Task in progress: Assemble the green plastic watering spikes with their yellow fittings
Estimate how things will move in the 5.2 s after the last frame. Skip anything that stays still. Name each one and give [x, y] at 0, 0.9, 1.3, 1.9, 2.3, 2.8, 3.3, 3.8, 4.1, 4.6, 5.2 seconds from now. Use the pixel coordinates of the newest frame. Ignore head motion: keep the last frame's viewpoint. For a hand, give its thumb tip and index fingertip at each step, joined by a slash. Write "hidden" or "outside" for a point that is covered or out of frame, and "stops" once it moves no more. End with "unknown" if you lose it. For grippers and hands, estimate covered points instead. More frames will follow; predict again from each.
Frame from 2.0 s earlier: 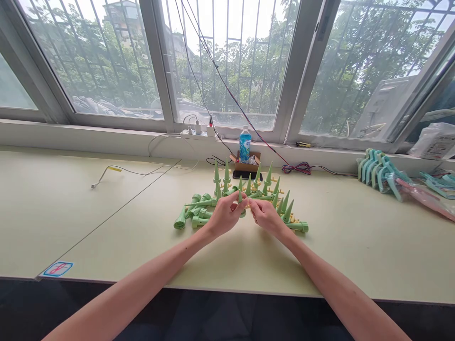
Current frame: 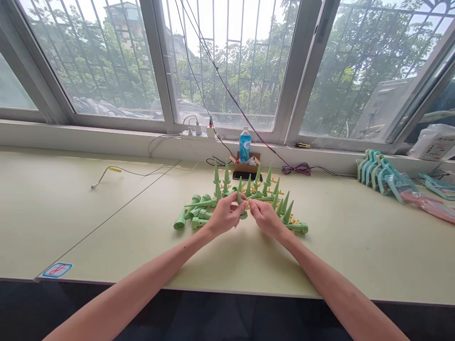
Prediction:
right hand: [250, 200]/[255, 214] [246, 208]/[253, 217] [246, 209]/[253, 218] [246, 210]/[253, 220] [247, 210]/[252, 220] [245, 207]/[253, 217] [246, 207]/[252, 218] [244, 208]/[251, 219] [243, 210]/[250, 220] [242, 212]/[248, 220] [242, 215]/[245, 223]

